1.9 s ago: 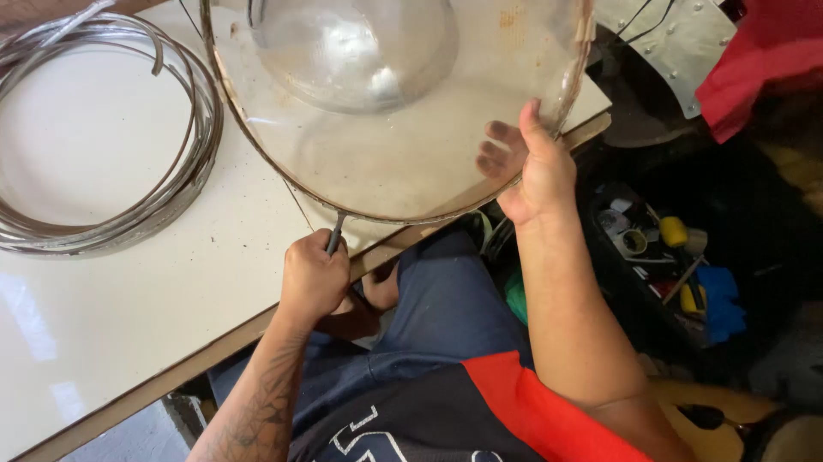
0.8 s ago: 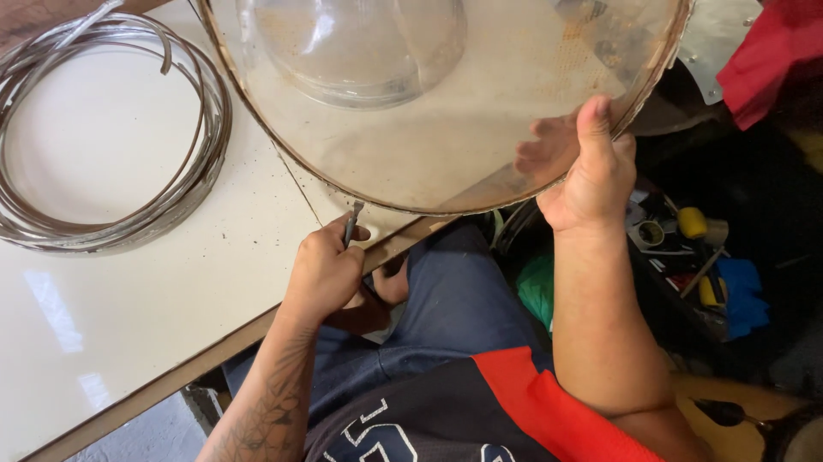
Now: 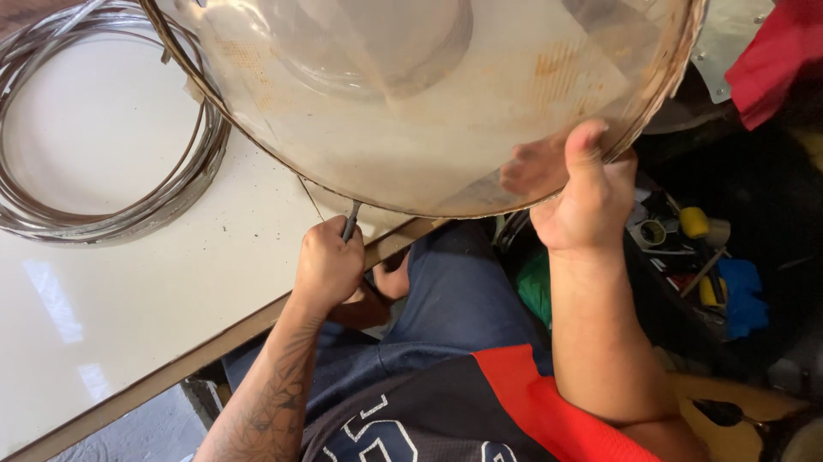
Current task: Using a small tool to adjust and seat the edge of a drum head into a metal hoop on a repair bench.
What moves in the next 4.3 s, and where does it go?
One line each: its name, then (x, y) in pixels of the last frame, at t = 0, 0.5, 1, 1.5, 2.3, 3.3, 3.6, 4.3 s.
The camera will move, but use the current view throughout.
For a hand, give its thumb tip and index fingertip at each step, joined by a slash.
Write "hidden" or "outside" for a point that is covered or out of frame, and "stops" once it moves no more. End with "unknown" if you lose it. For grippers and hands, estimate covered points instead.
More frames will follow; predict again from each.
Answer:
clear round drum head: (431, 77) (416, 84) (429, 79) (437, 79) (433, 81) (443, 84) (462, 80) (448, 82)
left hand: (351, 238)/(357, 250) (349, 247)/(338, 264) (360, 254)/(359, 220) (386, 246)/(378, 252) (357, 245)/(351, 265) (366, 240)/(365, 255) (369, 241)/(368, 256) (361, 243)/(348, 261)
right hand: (586, 131)/(576, 126) (571, 81)/(546, 110) (604, 85)/(563, 115) (619, 87)/(575, 117) (608, 109)/(565, 136) (601, 122)/(559, 144) (614, 121)/(567, 151) (608, 117)/(561, 146)

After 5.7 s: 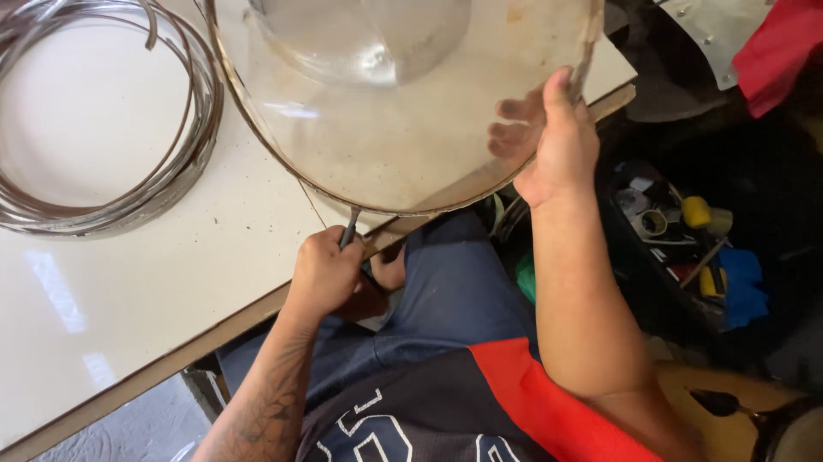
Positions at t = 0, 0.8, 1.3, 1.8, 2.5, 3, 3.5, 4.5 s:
clear round drum head: (405, 80) (439, 73) (443, 74) (425, 88) (398, 78) (415, 80) stops
left hand: (352, 245)/(345, 263) (376, 243)/(373, 218) (353, 239)/(356, 256) (347, 242)/(331, 263) (351, 251)/(344, 270) (356, 265)/(384, 248) (362, 259)/(381, 250) (363, 260)/(381, 249)
right hand: (563, 67)/(532, 99) (640, 74)/(589, 99) (622, 115)/(562, 136) (573, 179)/(553, 191) (561, 74)/(531, 103) (594, 96)/(547, 122) (597, 104)/(557, 125) (587, 112)/(554, 127)

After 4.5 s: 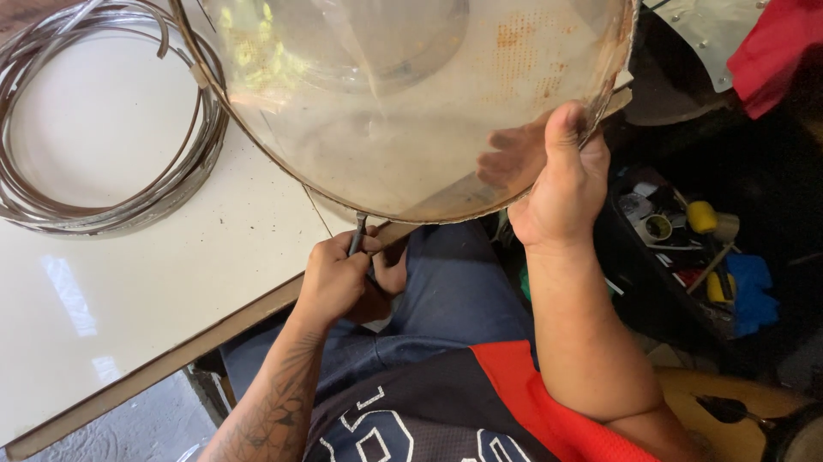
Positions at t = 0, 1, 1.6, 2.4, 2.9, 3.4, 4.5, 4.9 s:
clear round drum head: (411, 82) (416, 90) (407, 97) (409, 94) (392, 86) (430, 83) (414, 93) (382, 92)
left hand: (362, 257)/(379, 247) (371, 241)/(349, 263) (366, 249)/(364, 261) (350, 244)/(351, 262) (348, 247)/(338, 263) (366, 249)/(384, 243) (361, 240)/(347, 259) (352, 248)/(343, 265)
right hand: (571, 107)/(543, 123) (567, 142)/(540, 121) (542, 160)/(546, 130) (572, 114)/(536, 142) (546, 89)/(517, 114) (602, 85)/(559, 111) (560, 142)/(516, 165) (555, 71)/(523, 101)

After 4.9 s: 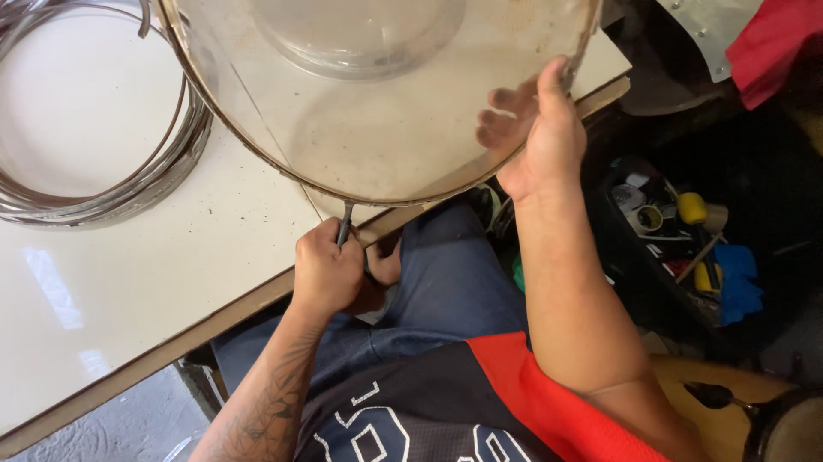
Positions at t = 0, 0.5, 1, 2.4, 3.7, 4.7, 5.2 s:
clear round drum head: (379, 77) (400, 72) (404, 74) (378, 74) (408, 60) (398, 60) (397, 60)
small metal pincers: (343, 228) (351, 225) (357, 218) (349, 224) (324, 165) (330, 160) (331, 162)
left hand: (347, 240)/(338, 257) (361, 237)/(363, 253) (373, 227)/(357, 252) (353, 234)/(342, 253) (325, 201)/(313, 197) (346, 187)/(345, 184) (346, 187)/(345, 185)
right hand: (560, 57)/(526, 89) (565, 75)/(520, 107) (575, 78)/(528, 116) (549, 53)/(511, 93) (517, 61)/(504, 80) (454, 93)/(461, 99) (457, 94)/(461, 99)

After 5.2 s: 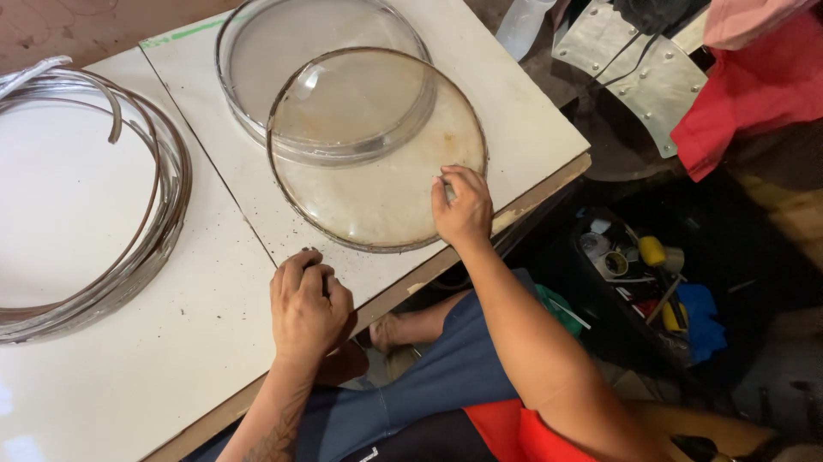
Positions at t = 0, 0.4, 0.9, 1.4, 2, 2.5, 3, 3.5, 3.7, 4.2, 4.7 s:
clear round drum head: (377, 149) (378, 148) (383, 148) (365, 149) (374, 166) (377, 161) (421, 126) (479, 141) (481, 140) (473, 144) (452, 152)
small metal pincers: (319, 272) (320, 273) (339, 272) (339, 272) (339, 272) (320, 271) (323, 323) (349, 329) (351, 330) (349, 334) (348, 324)
left hand: (330, 278)/(329, 275) (329, 278)/(329, 275) (303, 220)/(286, 213) (282, 213)/(266, 200) (349, 275)/(293, 252) (314, 281)/(293, 282) (342, 317)/(353, 310) (359, 332)/(375, 313) (352, 350)/(367, 298) (356, 349)/(374, 311) (350, 328)/(356, 334)
right hand: (436, 179)/(440, 183) (438, 179)/(441, 184) (439, 179)/(445, 181) (470, 168)/(489, 155) (478, 178)/(467, 181) (461, 173)/(459, 175) (533, 158)/(545, 173) (600, 179)/(601, 183) (601, 183)/(607, 182) (591, 193)/(605, 200) (575, 197)/(582, 205)

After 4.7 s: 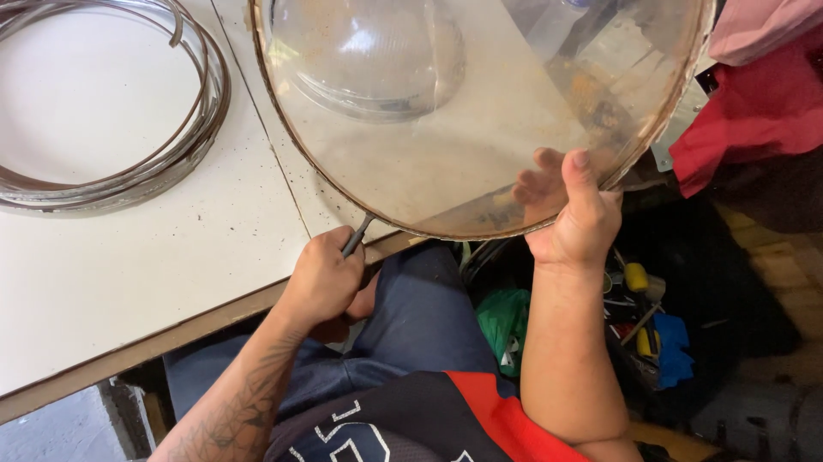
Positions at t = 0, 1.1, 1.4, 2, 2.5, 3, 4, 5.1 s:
clear round drum head: (477, 95) (475, 97) (479, 95) (482, 94) (474, 88) (477, 85) (445, 117) (369, 141)
small metal pincers: (355, 239) (329, 230) (330, 224) (327, 224) (318, 224) (320, 226) (311, 204) hidden
left hand: (352, 256)/(356, 264) (326, 264)/(350, 243) (325, 257)/(350, 236) (320, 253)/(343, 241) (319, 247)/(332, 245) (322, 247)/(327, 251) (319, 200)/(307, 193) (255, 165)/(266, 166)
right hand: (578, 148)/(582, 159) (576, 138)/(572, 151) (582, 139)/(580, 154) (585, 147)/(580, 162) (560, 159)/(566, 168) (569, 155)/(568, 166) (543, 146)/(522, 160) (425, 227)/(446, 203)

